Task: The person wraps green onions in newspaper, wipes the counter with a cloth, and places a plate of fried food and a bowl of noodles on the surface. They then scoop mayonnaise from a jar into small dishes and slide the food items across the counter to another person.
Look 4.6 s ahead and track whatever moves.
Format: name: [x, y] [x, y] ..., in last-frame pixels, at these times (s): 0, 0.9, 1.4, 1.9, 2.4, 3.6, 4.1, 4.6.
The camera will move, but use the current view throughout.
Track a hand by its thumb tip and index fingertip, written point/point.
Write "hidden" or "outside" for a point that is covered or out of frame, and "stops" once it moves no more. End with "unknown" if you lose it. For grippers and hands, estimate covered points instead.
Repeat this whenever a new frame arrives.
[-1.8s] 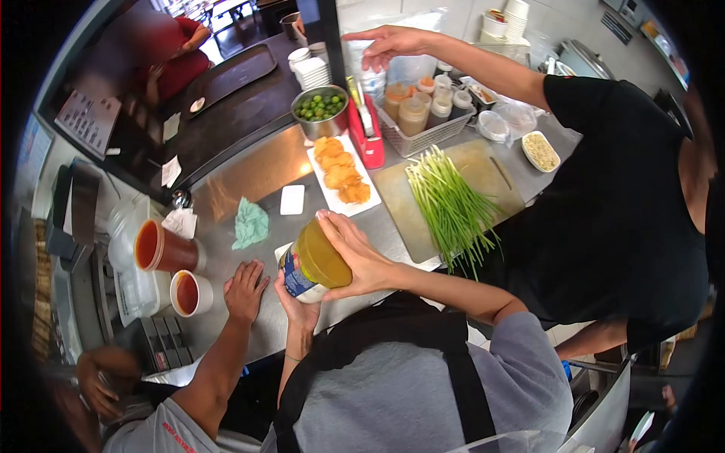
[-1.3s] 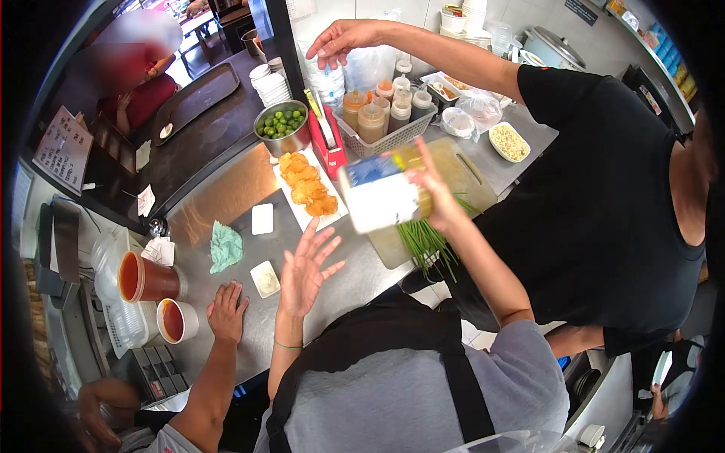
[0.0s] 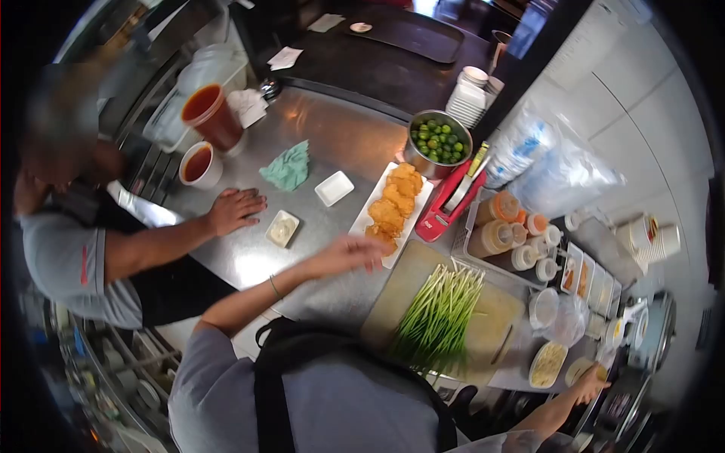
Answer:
green cleaning cloth: [288, 168] [292, 127] [328, 120] [336, 148] [329, 147] stops
left hand: [378, 257]/[390, 252] [287, 129]/[282, 127] [325, 128]/[325, 127] [325, 143]/[324, 136] [363, 229]/[362, 217] [362, 224]/[366, 217] [401, 145]/[397, 149] [408, 147]/[409, 157]
right hand: [600, 363]/[610, 385] [618, 290]/[632, 285] [325, 122]/[329, 129] [368, 145]/[379, 133] [374, 258]/[398, 247] [367, 254]/[374, 239] [373, 267]/[375, 260] [391, 270]/[388, 261]

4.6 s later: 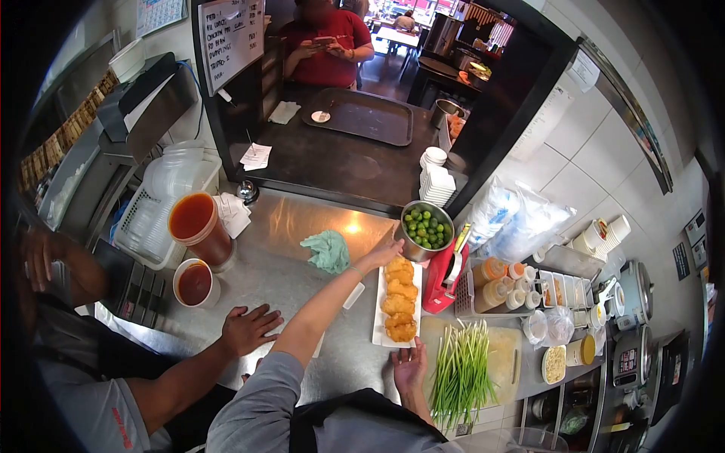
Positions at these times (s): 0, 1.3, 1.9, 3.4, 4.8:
white rectangular plate of fried food: [399, 300] [339, 198] [332, 172] [365, 119] [365, 119]
small white dish of mayonnaise: [310, 339] [310, 339] [310, 339] [341, 268] [365, 106]
left hand: [403, 240]/[399, 245] [303, 142]/[301, 157] [279, 141]/[284, 155] [305, 187]/[289, 171] [312, 209]/[304, 187]
right hand: [425, 347]/[416, 340] [384, 187]/[373, 197] [373, 145]/[374, 155] [335, 279]/[347, 238] [497, 278]/[494, 272]

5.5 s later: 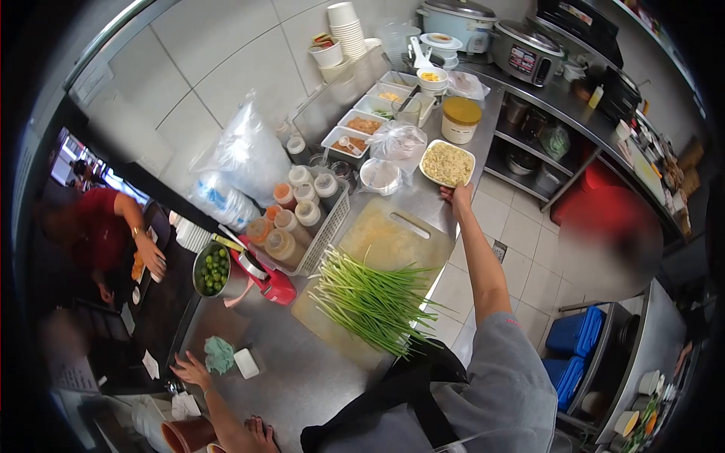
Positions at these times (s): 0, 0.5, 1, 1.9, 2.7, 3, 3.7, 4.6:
green cleaning cloth: [219, 354] [219, 354] [220, 356] [211, 393] stops
white square bowl of noodles: [447, 164] [442, 214] [285, 325] [210, 330] stops
left hand: [186, 351]/[173, 354] [186, 363]/[179, 370] [229, 364]/[219, 360] [159, 334]/[154, 329] [151, 321]/[157, 322] [157, 326]/[144, 324] [156, 325]/[151, 325] [174, 351]/[174, 341]
right hand: [457, 180]/[460, 178] [474, 225]/[468, 221] [319, 321]/[308, 308] [221, 320]/[219, 317] [240, 313]/[239, 312] [233, 311]/[231, 309] [222, 327]/[210, 312] [189, 321]/[183, 302]

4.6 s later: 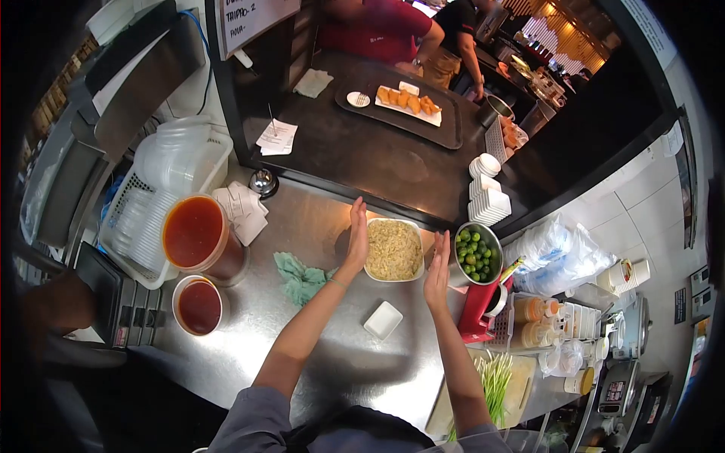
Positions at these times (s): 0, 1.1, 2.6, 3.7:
stack of white bowls: hidden hidden [383, 30] [426, 144]
left hand: [358, 211]/[360, 198] [373, 183]/[360, 159] [360, 163]/[353, 152] [426, 141]/[431, 139]
right hand: [440, 254]/[451, 234] [434, 285]/[433, 282] stops

